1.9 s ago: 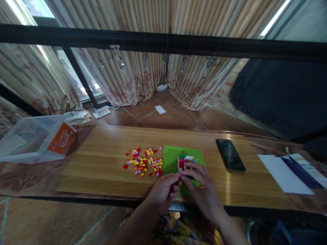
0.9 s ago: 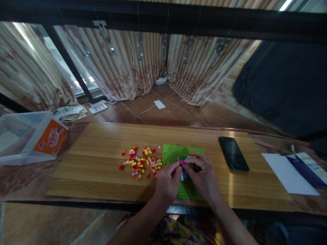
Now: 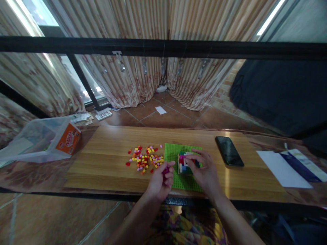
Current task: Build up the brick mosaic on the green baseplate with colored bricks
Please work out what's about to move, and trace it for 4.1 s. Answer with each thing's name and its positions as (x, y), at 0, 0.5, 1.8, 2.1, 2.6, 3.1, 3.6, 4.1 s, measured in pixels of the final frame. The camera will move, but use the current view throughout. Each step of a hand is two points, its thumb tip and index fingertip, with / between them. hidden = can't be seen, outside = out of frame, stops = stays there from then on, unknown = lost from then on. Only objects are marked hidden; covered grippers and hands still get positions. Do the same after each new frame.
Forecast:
handful of magenta bricks: (166, 175) (170, 178) (167, 178) (168, 178) (168, 179) (168, 179) (167, 182) (167, 181)
small magenta brick: hidden (174, 183) (184, 159) (183, 159) (184, 157) (184, 157) hidden hidden
left hand: (169, 163)/(175, 163) (167, 166)/(175, 164) (168, 168)/(173, 169) (170, 169)/(174, 169) (171, 169)/(174, 170) stops
right hand: (187, 160)/(186, 160) (178, 187)/(172, 184) (186, 159)/(185, 158) (185, 159)/(184, 157) (188, 158)/(188, 152) (186, 157)/(186, 152) stops

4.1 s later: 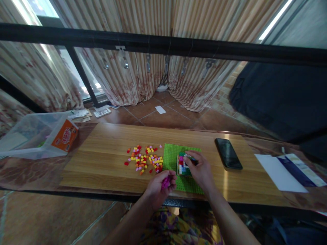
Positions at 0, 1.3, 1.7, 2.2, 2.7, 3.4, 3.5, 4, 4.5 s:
small magenta brick: hidden (181, 168) (190, 161) (186, 159) (185, 158) (185, 159) (185, 159) hidden hidden
left hand: (170, 172)/(174, 173) (165, 169)/(174, 170) (166, 169)/(175, 170) (166, 169)/(175, 171) (167, 169)/(175, 171) (166, 169)/(175, 171) (165, 168)/(175, 171) (165, 168)/(178, 169) (166, 170)/(175, 172)
right hand: (185, 157)/(185, 153) (183, 172)/(180, 169) (193, 165)/(192, 162) (190, 162)/(188, 160) (187, 160)/(186, 158) (187, 159)/(188, 154) (188, 160)/(188, 155) (170, 179)/(164, 175) (172, 178)/(169, 178)

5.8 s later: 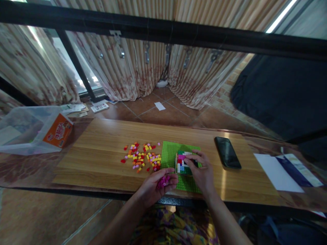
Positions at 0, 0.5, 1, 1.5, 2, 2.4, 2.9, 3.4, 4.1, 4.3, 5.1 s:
small magenta brick: hidden hidden hidden hidden (171, 176) (188, 159) (187, 158) (186, 158) (186, 158) (186, 158) hidden
left hand: (167, 170)/(174, 171) (167, 171)/(174, 170) (167, 171)/(174, 171) (162, 167)/(174, 170) (162, 167)/(174, 170) (163, 168)/(174, 170) (163, 167)/(174, 171) (164, 168)/(174, 171) (164, 168)/(174, 171) (164, 168)/(174, 171) (161, 166)/(174, 169)
right hand: (187, 159)/(186, 158) (190, 158)/(188, 155) (189, 158)/(187, 154) (174, 179)/(168, 176) (175, 177)/(171, 174) (191, 160)/(189, 160) (189, 160)/(187, 160) (191, 161)/(188, 160) (194, 159)/(193, 157) (193, 155)/(194, 151) (171, 176)/(167, 171)

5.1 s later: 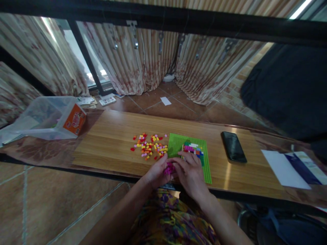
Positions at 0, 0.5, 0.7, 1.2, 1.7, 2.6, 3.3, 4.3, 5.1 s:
small magenta brick: hidden (176, 160) (194, 154) (198, 151) (192, 150) (190, 149) (192, 150) hidden hidden
small magenta brick: hidden hidden hidden hidden hidden hidden hidden (189, 157) (194, 151)
right hand: (178, 163)/(174, 159) (179, 162)/(176, 159) (197, 157)/(194, 154) (201, 152)/(197, 150) (196, 152)/(193, 152) (194, 152)/(190, 151) (197, 156)/(193, 151) (192, 159)/(189, 158) (197, 152)/(195, 150)

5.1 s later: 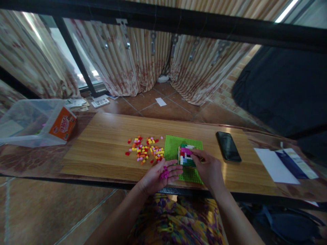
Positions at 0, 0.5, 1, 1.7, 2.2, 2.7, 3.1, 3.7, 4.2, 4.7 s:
handful of magenta bricks: (165, 174) (165, 174) (165, 174) (164, 174) (162, 176) (162, 184) (167, 190) (166, 191) (166, 190) (165, 188)
small magenta brick: hidden hidden hidden hidden (163, 165) (192, 157) (188, 152) stops
left hand: (166, 160)/(177, 162) (166, 160)/(178, 162) (166, 160)/(178, 162) (163, 158)/(175, 164) (164, 158)/(174, 163) (164, 172)/(166, 173) (171, 182)/(174, 182) (172, 182)/(174, 183) (170, 181)/(173, 183) (169, 178)/(173, 179)
right hand: (193, 155)/(191, 152) (193, 152)/(192, 151) (193, 152)/(193, 149) (169, 168)/(164, 168) (167, 165)/(164, 167) (195, 157)/(193, 155) (191, 154)/(187, 154) (187, 154)/(182, 154) (188, 153)/(185, 151) (188, 153)/(185, 151)

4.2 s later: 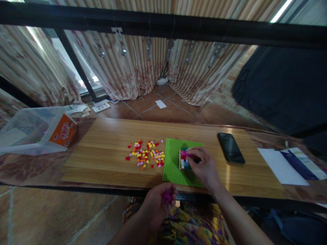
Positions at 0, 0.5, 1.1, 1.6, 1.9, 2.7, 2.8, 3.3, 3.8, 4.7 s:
handful of magenta bricks: (167, 196) (166, 194) (165, 182) (166, 182) (169, 190) (164, 182) (164, 182) hidden hidden hidden
small magenta brick: hidden hidden hidden (169, 180) (172, 179) (173, 153) (173, 153) (176, 151) (180, 149) (182, 157)
left hand: (172, 186)/(174, 188) (170, 183)/(174, 185) (157, 166)/(170, 169) (163, 168)/(173, 171) (173, 178)/(174, 183) (170, 172)/(173, 173) (169, 172)/(172, 173) (169, 183)/(170, 175) (165, 172)/(167, 172) (179, 159)/(184, 158)
right hand: (189, 157)/(186, 155) (189, 157)/(186, 154) (173, 185)/(168, 180) (173, 181)/(170, 179) (176, 179)/(172, 178) (182, 165)/(178, 164) (182, 165)/(179, 163) (175, 149)/(174, 152) (181, 147)/(180, 148) (185, 158)/(182, 156)

